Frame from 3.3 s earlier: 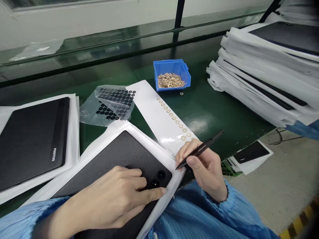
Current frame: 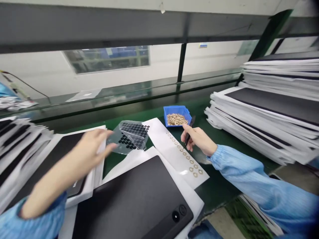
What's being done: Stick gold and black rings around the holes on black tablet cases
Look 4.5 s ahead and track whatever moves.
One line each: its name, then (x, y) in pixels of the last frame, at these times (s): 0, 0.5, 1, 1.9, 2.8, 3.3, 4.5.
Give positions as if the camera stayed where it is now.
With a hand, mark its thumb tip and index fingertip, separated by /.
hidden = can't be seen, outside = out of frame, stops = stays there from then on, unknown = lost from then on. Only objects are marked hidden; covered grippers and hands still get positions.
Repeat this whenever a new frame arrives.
black tweezers: (189, 133) (181, 124) (185, 126) (197, 179) (201, 182) (207, 187) (216, 195)
left hand: (114, 147)/(112, 135) (173, 150)/(172, 138) (176, 154)/(177, 143) (169, 170)/(172, 164) (174, 231)/(185, 221) (174, 230)/(187, 219) (182, 228)/(184, 209)
right hand: (180, 124)/(183, 140) (171, 125)/(175, 127) (176, 127)/(181, 129) (188, 179)/(192, 189) (190, 183)/(195, 192) (193, 189)/(194, 196) (199, 198)/(200, 199)

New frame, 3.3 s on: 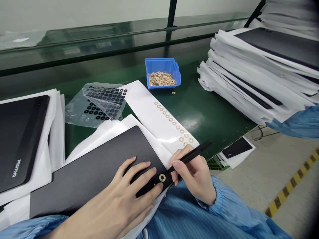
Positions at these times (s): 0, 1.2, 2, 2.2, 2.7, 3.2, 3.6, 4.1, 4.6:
black tweezers: (189, 156) (198, 164) (231, 101) (184, 50) (126, 97) (130, 95) (95, 114) (102, 111) (96, 106)
black tablet case on foam sheet: (102, 179) (100, 179) (95, 181) (87, 188) stops
clear plastic sheet of black rings: (97, 104) (97, 104) (97, 104) (97, 104) (97, 104) (100, 103) (103, 99) (95, 98) (99, 99)
small gold ring: (162, 178) hidden (175, 125) hidden hidden hidden hidden hidden hidden
left hand: (151, 199)/(165, 186) (159, 195)/(163, 175) (152, 196)/(157, 179) (150, 195)/(155, 179) (149, 193)/(150, 179) (96, 124)/(99, 120) (86, 112)/(86, 112) (91, 108)/(102, 115) (95, 108)/(101, 110)
right hand: (174, 159)/(175, 165) (180, 167)/(181, 169) (198, 107)/(197, 113) (176, 50)/(179, 53) (124, 101)/(125, 102) (125, 101)/(128, 100) (99, 121)/(105, 117) (101, 117)/(103, 117) (94, 110)/(100, 115)

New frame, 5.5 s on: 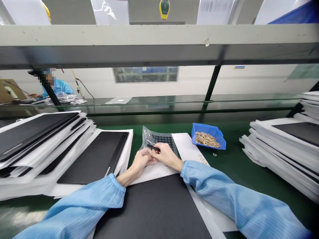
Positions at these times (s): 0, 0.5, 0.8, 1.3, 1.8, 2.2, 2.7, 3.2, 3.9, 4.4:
black tweezers: (154, 148) (176, 143) (212, 205) outside outside outside (242, 237) (241, 234) (164, 145) (155, 147)
clear plastic sheet of black rings: (159, 143) (154, 147) stops
left hand: (154, 150)/(156, 151) (142, 146)/(133, 148) (171, 182)/(167, 180) (179, 201)/(177, 202) (183, 216)/(187, 225) outside outside outside outside outside
right hand: (152, 151)/(158, 155) (169, 155)/(171, 159) (205, 225)/(203, 226) outside outside (239, 231)/outside (217, 235)/(218, 237) (218, 235)/outside (155, 151)/(158, 152) (148, 153)/(152, 155)

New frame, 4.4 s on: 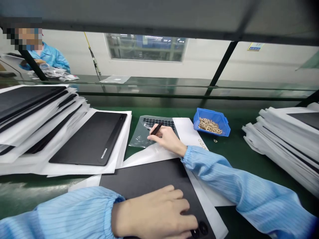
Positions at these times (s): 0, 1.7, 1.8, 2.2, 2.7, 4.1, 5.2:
black tweezers: (156, 130) (232, 152) (236, 166) (258, 193) (254, 192) (218, 201) (231, 217)
black tablet case on foam sheet: (157, 193) (90, 138) stops
black tablet case on foam sheet: hidden (133, 194) (133, 194) (133, 194) (133, 194) (120, 200) (123, 198)
small gold ring: hidden hidden hidden hidden (222, 191) (186, 210) (185, 209)
left hand: (189, 235)/(185, 225) (102, 105)/(89, 113) (124, 114)/(116, 113) (215, 211)/(219, 201) (211, 205)/(216, 201) (170, 223)/(187, 224) (172, 230)/(189, 215)
right hand: (148, 137)/(152, 138) (226, 135)/(215, 156) (234, 143)/(224, 164) (241, 181)/(242, 188) (237, 180)/(241, 190) (202, 194)/(202, 203) (206, 210)/(208, 207)

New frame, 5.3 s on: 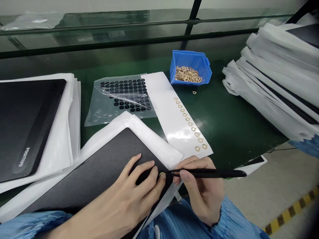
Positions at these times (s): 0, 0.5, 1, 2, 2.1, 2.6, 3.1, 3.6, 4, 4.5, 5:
black tweezers: (207, 173) (209, 178) (200, 181) (139, 119) (138, 120) (134, 123) (137, 100) (126, 98) (124, 101) (130, 78) (174, 163)
black tablet case on foam sheet: (100, 183) (99, 182) (100, 184) (114, 176) stops
clear plastic sheet of black rings: (120, 98) (120, 98) (120, 98) (120, 98) (120, 98) (120, 98) (122, 96) (122, 95) (125, 94) (127, 98) (123, 99)
small gold ring: (162, 175) (162, 176) (165, 192) hidden hidden hidden hidden hidden hidden hidden hidden
left hand: (151, 198)/(167, 179) (148, 194)/(163, 181) (154, 194)/(161, 181) (136, 148)/(137, 157) (130, 137)/(128, 151) (116, 114)/(113, 141) (122, 101)/(127, 104) unknown
right hand: (182, 171)/(184, 171) (179, 173)/(182, 174) (191, 178)/(193, 180) (141, 114)/(139, 113) (140, 122)/(136, 120) (143, 114)/(139, 117) (136, 103)/(135, 107) (127, 100)/(126, 104) (126, 103)/(127, 108) (128, 89)/(133, 98) (168, 172)/(172, 178)

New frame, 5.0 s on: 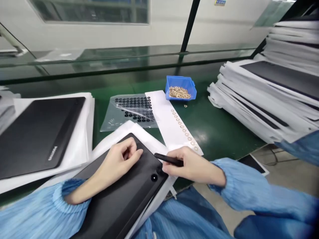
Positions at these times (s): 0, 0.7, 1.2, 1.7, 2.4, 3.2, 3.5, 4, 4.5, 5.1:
black tweezers: (168, 159) (167, 162) (190, 148) (182, 154) (182, 155) (131, 106) (114, 111) (157, 133) (156, 134) (154, 137)
black tablet case on foam sheet: (117, 189) (117, 189) (114, 180) (113, 177) (112, 178) (118, 181) (120, 178) (121, 184) (114, 182) (107, 176)
left hand: (139, 150)/(127, 157) (144, 154)/(133, 161) (148, 179)/(158, 174) (149, 181)/(161, 172) (150, 181)/(159, 174) (149, 179)/(145, 186) (151, 181)/(145, 184) (126, 139)/(119, 137) (124, 138)/(117, 139) (119, 131)/(114, 136)
right hand: (164, 167)/(168, 173) (162, 167)/(173, 172) (174, 150)/(171, 164) (167, 160)/(167, 160) (166, 161)/(167, 161) (120, 115)/(126, 118) (109, 117)/(113, 118) (145, 132)/(150, 135) unknown

